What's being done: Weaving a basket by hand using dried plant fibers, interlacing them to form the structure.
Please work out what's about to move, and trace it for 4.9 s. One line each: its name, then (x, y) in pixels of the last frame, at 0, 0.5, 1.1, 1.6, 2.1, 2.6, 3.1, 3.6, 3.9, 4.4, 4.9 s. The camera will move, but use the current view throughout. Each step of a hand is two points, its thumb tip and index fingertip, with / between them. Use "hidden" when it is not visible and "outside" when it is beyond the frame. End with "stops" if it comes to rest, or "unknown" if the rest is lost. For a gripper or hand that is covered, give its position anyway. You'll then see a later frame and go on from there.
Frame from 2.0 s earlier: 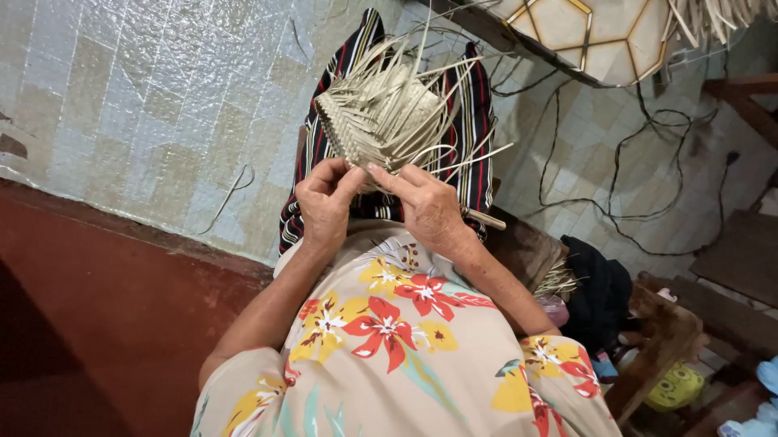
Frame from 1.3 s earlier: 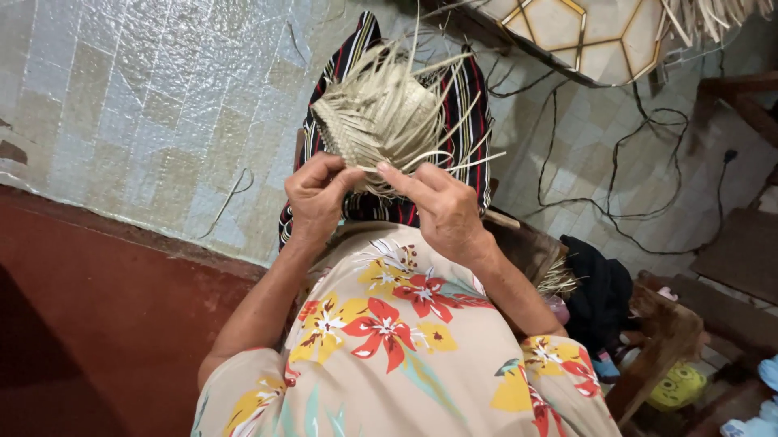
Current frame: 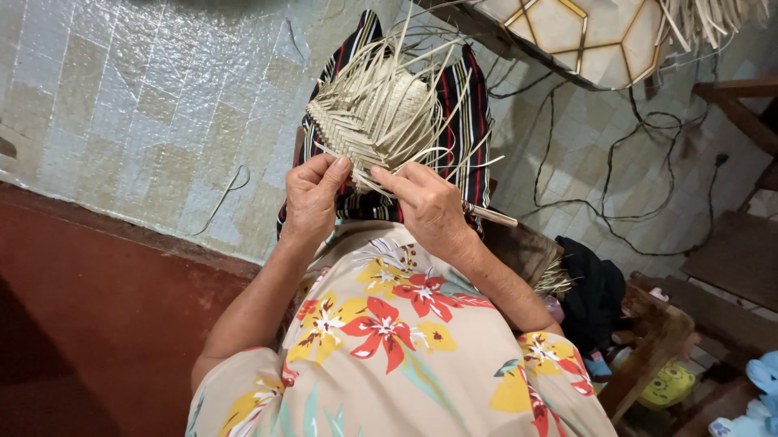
left hand: (346, 159)/(353, 171) (354, 163)/(357, 180) (364, 174)/(362, 188) (362, 180)/(361, 172) (367, 175)/(364, 171) (368, 176)/(364, 172) (369, 179)/(360, 168) (373, 180)/(367, 181) (364, 174)/(358, 178) (361, 161)/(353, 172) (360, 158)/(367, 175)
right hand: (397, 182)/(368, 170) (397, 182)/(369, 176) (390, 187)/(379, 183) (390, 184)/(380, 181) (393, 183)/(382, 181) (390, 188)/(383, 186) (388, 185)/(381, 185) (389, 179)/(370, 170) (402, 181)/(369, 170) (413, 188)/(389, 171) (394, 173)/(392, 168)

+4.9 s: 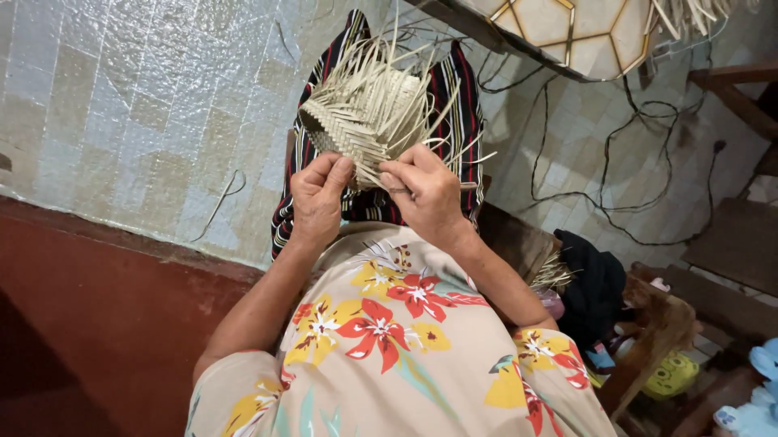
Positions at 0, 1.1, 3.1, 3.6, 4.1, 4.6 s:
partly woven straw basket: (362, 119) (362, 118) (443, 105) (395, 105) (391, 117) (392, 119)
small dark knife: hidden hidden hidden outside (359, 168) (386, 186)
right hand: (382, 172)/(379, 167) (375, 178)/(381, 176) (451, 173)/(456, 151) (433, 182)/(434, 170) (400, 173)/(402, 172) (413, 173)/(410, 171)

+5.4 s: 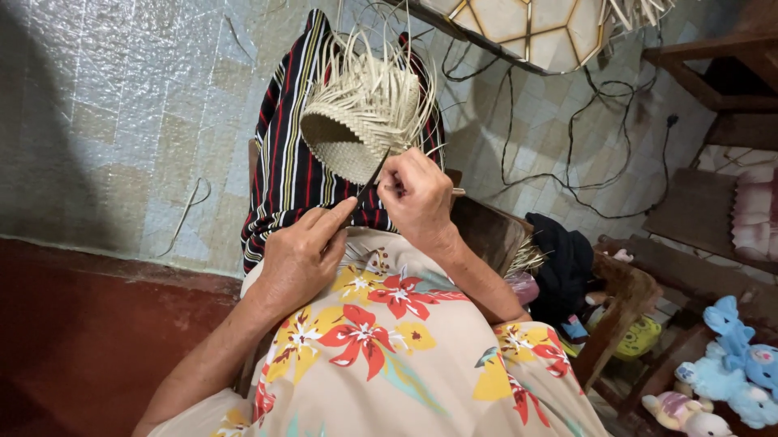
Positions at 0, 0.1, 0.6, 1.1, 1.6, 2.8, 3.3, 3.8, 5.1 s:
partly woven straw basket: (361, 119) (362, 119) (365, 119) (370, 114) (360, 110) (349, 105) stops
small dark knife: (367, 186) (370, 185) (305, 181) (325, 154) (322, 132) (292, 122) (283, 118) stops
left hand: (342, 234)/(356, 203) (344, 232)/(358, 203) (320, 209)/(315, 180) (363, 166)/(356, 169) (360, 160)/(351, 163) (343, 150)/(333, 150) (337, 146)/(329, 144) (340, 147)/(332, 146) (343, 138)/(327, 145)
right hand: (389, 169)/(384, 176) (390, 170)/(386, 179) (456, 157)/(456, 168) (404, 170)/(401, 169) (370, 174)/(382, 170) (462, 192)/(466, 182) (407, 200)/(407, 187) (390, 164)/(390, 164) (376, 169)/(390, 172)

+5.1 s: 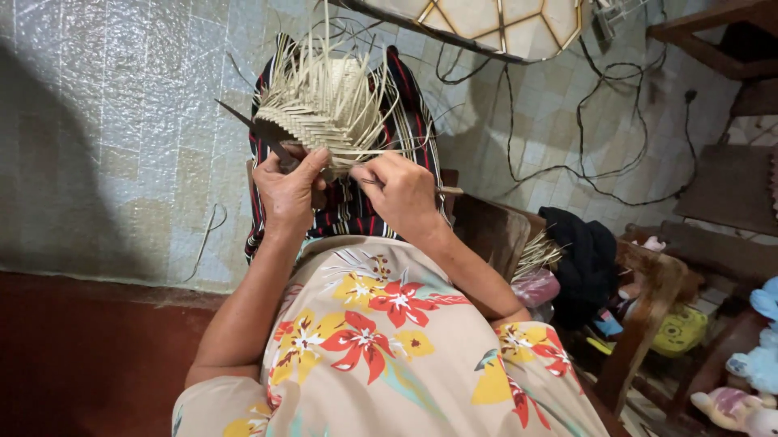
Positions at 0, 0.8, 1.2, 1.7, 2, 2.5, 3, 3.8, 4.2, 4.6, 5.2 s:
partly woven straw basket: (320, 115) (318, 116) (319, 117) (322, 115) (323, 113) (320, 119) (337, 124) (325, 126) stops
small dark knife: (264, 135) (274, 140) (278, 140) (283, 136) (249, 128) (314, 182) (361, 203) hidden hidden hidden hidden
thin stick-like weaving tool: (447, 189) (394, 172) (397, 199) (401, 216) hidden hidden hidden (413, 198) (412, 194) (425, 195) (445, 197)
left hand: (323, 149)/(309, 158) (327, 154)/(313, 156) (329, 158)/(318, 157) (336, 158)/(322, 155) (255, 146)/(275, 143) (319, 207)/(329, 210) (356, 227)/(347, 233) (371, 190)/(377, 218) (365, 188)/(371, 219) (364, 185)/(370, 222) (364, 185)/(367, 227)
right hand: (354, 174)/(368, 176) (373, 187)/(365, 173) (363, 172)/(362, 151) (402, 149)/(406, 140) (537, 146)/(576, 120) (361, 165)/(366, 159) (417, 186)/(414, 181) (381, 202)/(384, 199) (377, 205)/(376, 199) (380, 204)/(376, 199) (379, 183)/(376, 190)

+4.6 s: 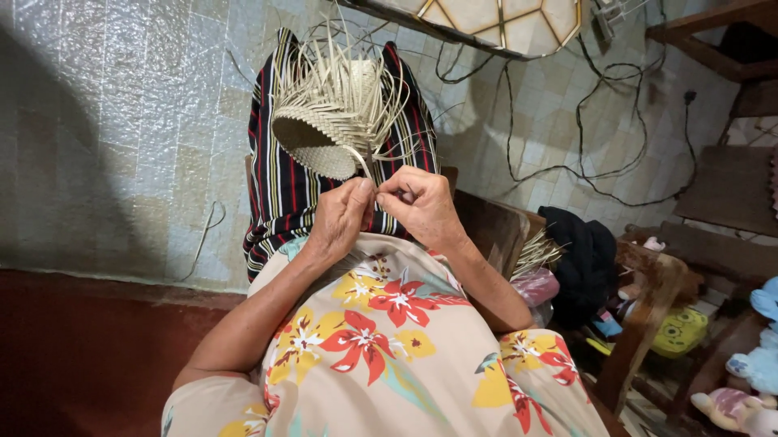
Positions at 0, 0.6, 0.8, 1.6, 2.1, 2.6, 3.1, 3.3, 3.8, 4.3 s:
small dark knife: hidden hidden hidden (358, 199) hidden hidden hidden hidden (342, 193) (354, 194)
thin stick-like weaving tool: (428, 190) (449, 192) (446, 191) (434, 187) (428, 184) hidden hidden hidden (483, 187) (432, 154)
left hand: (367, 179)/(372, 217) (367, 180)/(369, 221) (366, 187)/(366, 232) (356, 214)/(337, 239) (366, 187)/(360, 224) (362, 176)/(368, 213) (364, 177)/(363, 213) (363, 180)/(359, 218) (333, 209)/(320, 245) (356, 208)/(328, 232)
right hand: (382, 198)/(378, 194) (383, 178)/(379, 184) (409, 162)/(403, 164) (404, 196)/(402, 185) (388, 199)/(389, 193) (377, 197)/(376, 191) (379, 174)/(374, 178) (391, 161)/(386, 164) (470, 120)/(463, 126) (401, 172)/(400, 161)

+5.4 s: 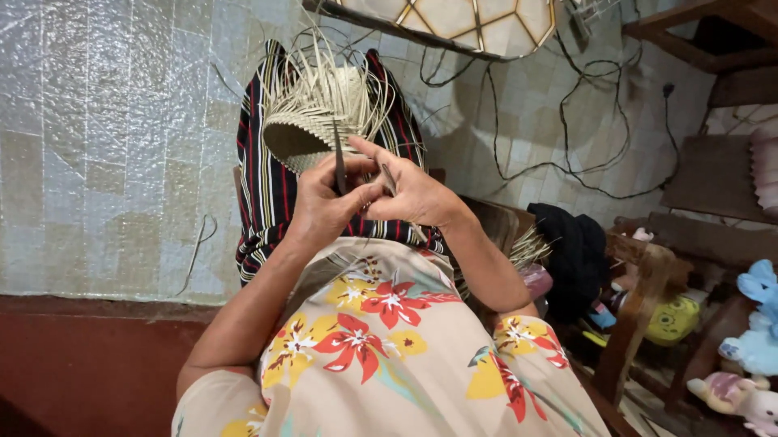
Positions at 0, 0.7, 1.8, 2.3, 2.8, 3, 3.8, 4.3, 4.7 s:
small dark knife: (339, 164) (350, 175) (287, 177) (264, 166) (287, 176) (254, 154) (317, 176) (317, 174) (318, 181)
thin stick-like weaving tool: (391, 182) (375, 196) (506, 23) (476, 119) (438, 242) (479, 215) hidden hidden hidden
left hand: (383, 192)/(372, 168) (383, 205)/(374, 196) (316, 190)/(308, 187) (306, 173)/(296, 172) (341, 177)/(329, 164) (301, 172)/(289, 155) (353, 182)/(342, 174) (351, 178)/(342, 172) (353, 201)/(324, 189)
right hand: (370, 216)/(357, 143) (363, 230)/(346, 140) outside unknown

